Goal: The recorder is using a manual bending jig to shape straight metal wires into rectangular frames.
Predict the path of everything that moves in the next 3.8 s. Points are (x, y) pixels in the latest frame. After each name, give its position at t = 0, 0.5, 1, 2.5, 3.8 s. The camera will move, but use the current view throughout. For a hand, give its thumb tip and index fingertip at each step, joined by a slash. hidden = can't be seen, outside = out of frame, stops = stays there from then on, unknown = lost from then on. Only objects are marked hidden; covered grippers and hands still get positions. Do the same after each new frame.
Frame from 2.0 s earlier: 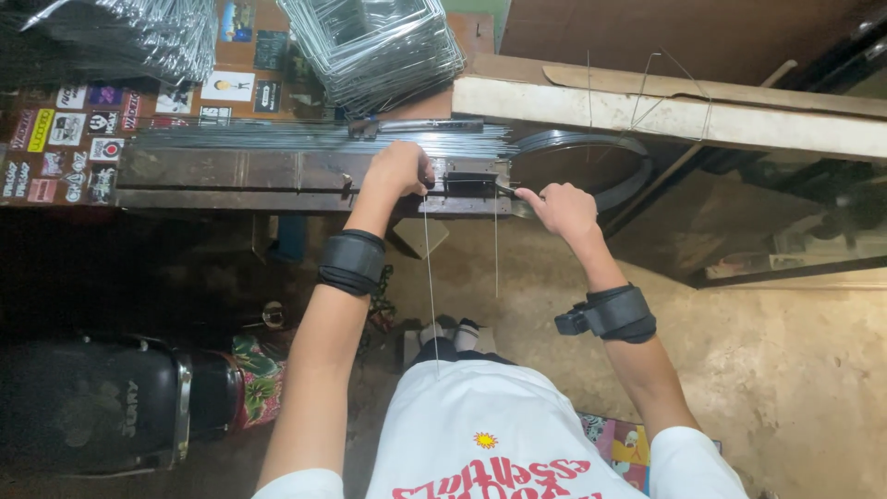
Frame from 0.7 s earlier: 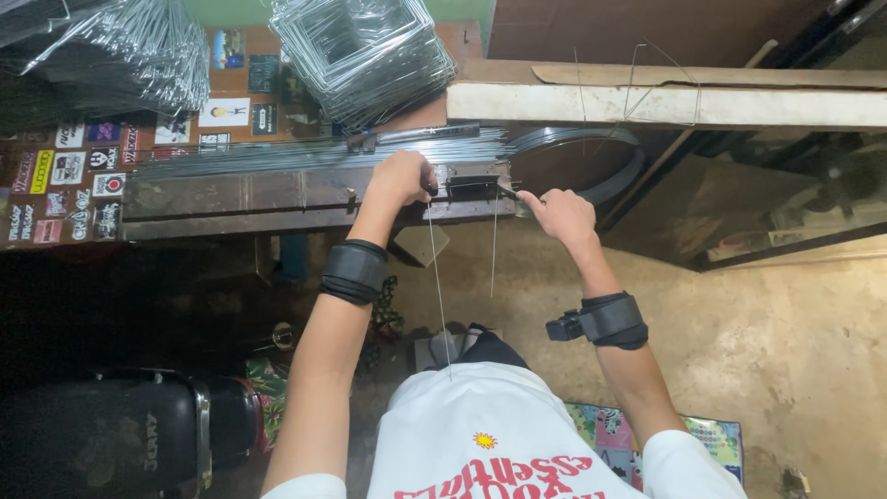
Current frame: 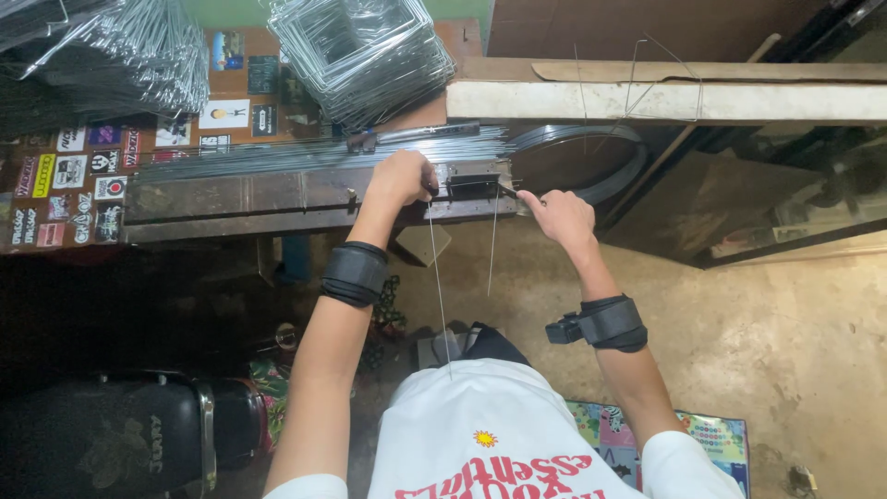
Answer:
thin bent steel wire: (431, 226) (433, 226) (432, 224) (466, 188) (398, 236)
metal hand bending lever: (521, 197) (522, 195) (530, 196) (528, 203) (500, 184)
left hand: (426, 199)/(431, 185) (426, 202)/(430, 187) (428, 203)/(431, 188) (455, 179)/(457, 154) (397, 191)/(394, 173)
right hand: (520, 194)/(545, 215) (521, 193)/(548, 209) (528, 198)/(554, 205) (504, 218)/(506, 211) (508, 189)/(509, 179)

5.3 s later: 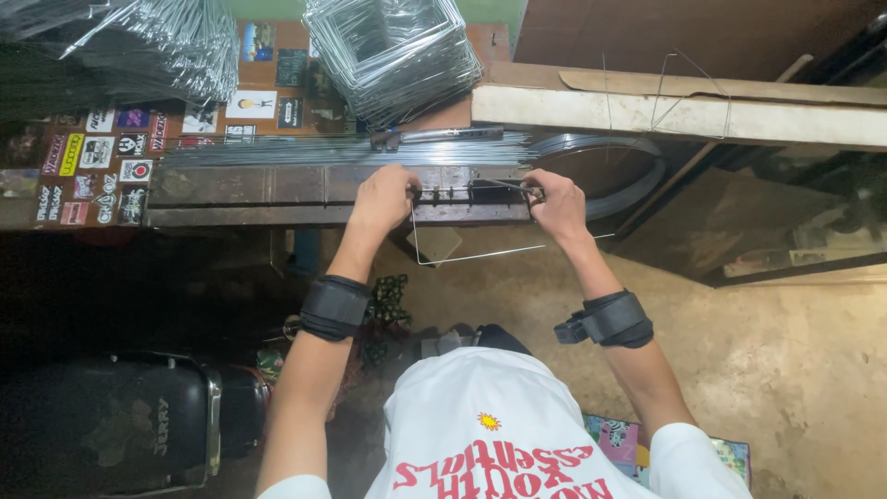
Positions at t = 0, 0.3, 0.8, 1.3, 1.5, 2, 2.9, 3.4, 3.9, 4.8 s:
metal hand bending lever: (524, 190) (534, 180) (554, 174) (547, 153) (545, 151) (534, 149) (530, 150) (531, 156) (529, 155) (536, 163)
left hand: (407, 190)/(416, 187) (408, 196)/(422, 186) (418, 205)/(418, 192) (406, 193)/(416, 189) (396, 195)/(416, 189) (404, 203)/(416, 190) (407, 193)/(412, 184) stops
right hand: (533, 192)/(527, 179) (541, 178)/(539, 167) (551, 171)/(570, 158) (539, 180)/(566, 149) (536, 177)/(564, 139) (534, 178)/(547, 138) (533, 173)/(533, 131) (533, 178)/(535, 138) (531, 177)/(540, 145) (535, 176)/(551, 145)

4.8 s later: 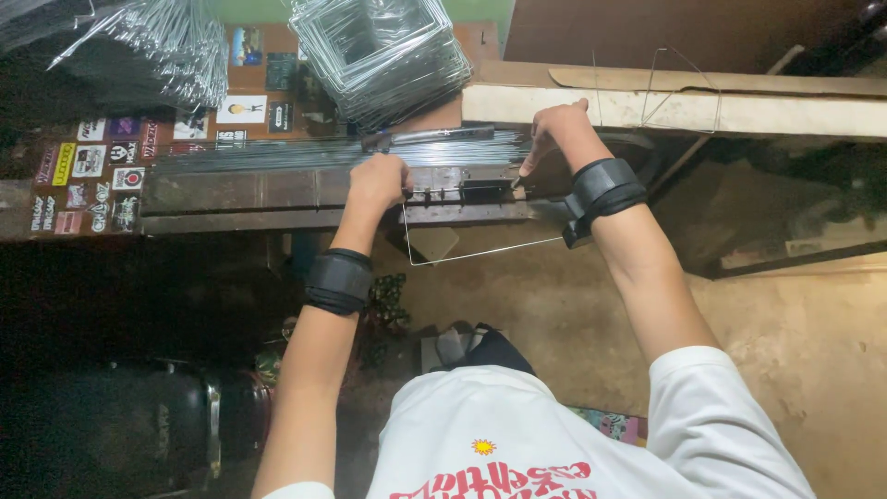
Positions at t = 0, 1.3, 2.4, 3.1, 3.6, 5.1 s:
metal hand bending lever: (528, 162) (534, 172) (537, 176) (541, 189) (540, 196) (537, 200)
right hand: (528, 176)/(543, 144) (531, 183)/(575, 166) (530, 185)/(581, 174) (533, 190)/(574, 193) (531, 193)/(578, 219) (531, 194)/(573, 220)

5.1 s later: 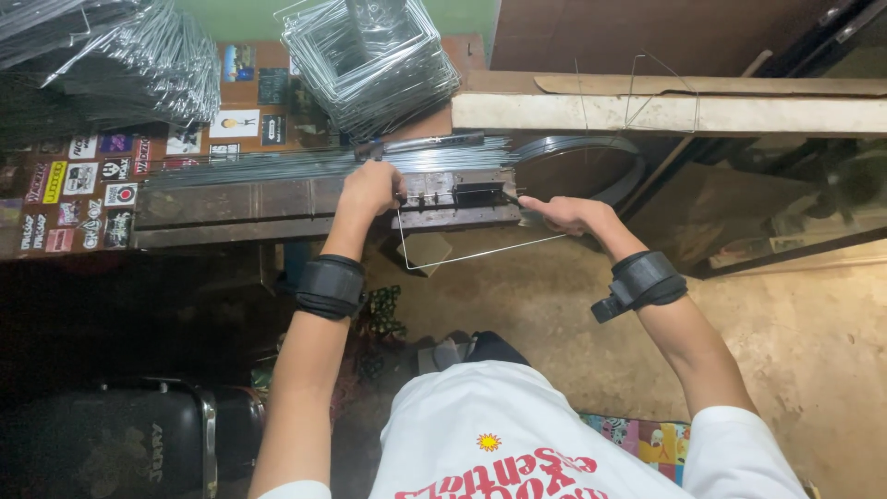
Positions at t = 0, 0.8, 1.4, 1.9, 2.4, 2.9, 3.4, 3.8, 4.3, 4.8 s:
thin bent steel wire: (405, 249) (404, 248) (402, 241) (433, 192) (409, 195) (393, 227) (405, 229) (408, 234) (404, 237) (404, 241)
metal hand bending lever: (528, 205) (546, 206) (548, 206) (551, 175) (555, 170) (540, 174) (526, 179) (524, 185) (522, 188) (516, 189)
right hand: (522, 199)/(563, 224) (537, 224)/(562, 215) (540, 218)/(547, 205) (555, 177)/(544, 170) (559, 161)/(547, 153) (555, 166)/(537, 161) (544, 175)/(533, 169) (541, 181)/(533, 175) stops

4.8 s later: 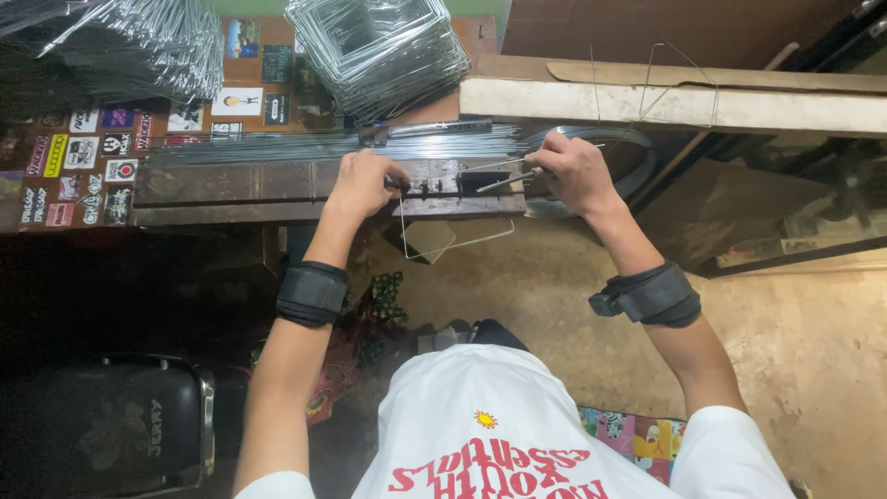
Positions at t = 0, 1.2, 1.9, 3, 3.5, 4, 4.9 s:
thin bent steel wire: (403, 227) (404, 229) (404, 225) (400, 218) (397, 215) stops
metal hand bending lever: (518, 177) (536, 187) (553, 176) (534, 140) (516, 139) (517, 137) (527, 146)
left hand: (396, 192)/(405, 178) (397, 190)/(407, 182) (398, 195)/(403, 180) (392, 181)/(398, 169) (394, 162)/(395, 160) (392, 163)/(396, 164) (388, 179)/(397, 167)
right hand: (548, 171)/(531, 164) (553, 192)/(539, 178) (547, 179)/(566, 166) (532, 158)/(555, 127) (520, 150)/(521, 112) (516, 149)/(525, 113) (524, 156)/(550, 130)

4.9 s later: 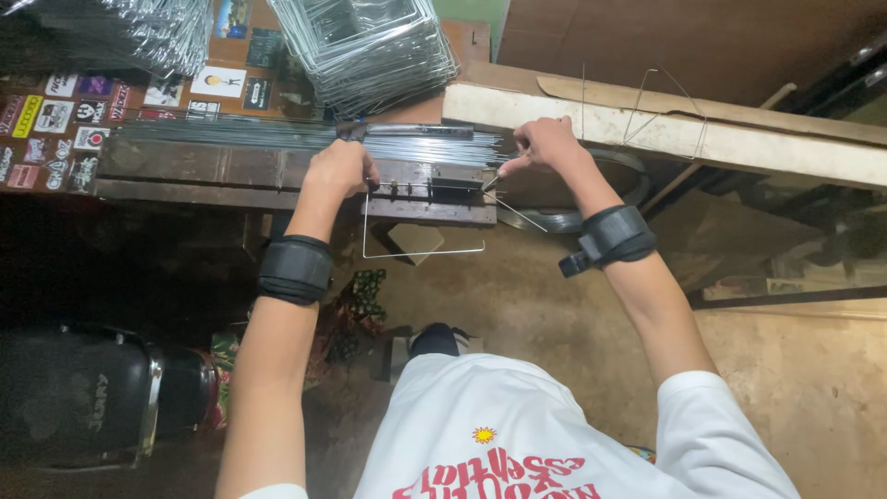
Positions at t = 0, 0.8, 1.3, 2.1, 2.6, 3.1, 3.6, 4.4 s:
metal hand bending lever: (506, 169) (503, 166) (503, 172) (513, 184) (518, 191) (516, 204) (515, 208) (512, 209)
right hand: (501, 178)/(530, 155) (501, 177)/(525, 146) (501, 180)/(530, 154) (508, 185)/(557, 185) (514, 190)/(555, 201) (512, 200)/(545, 221) (511, 206)/(544, 230) (508, 209)/(539, 232)

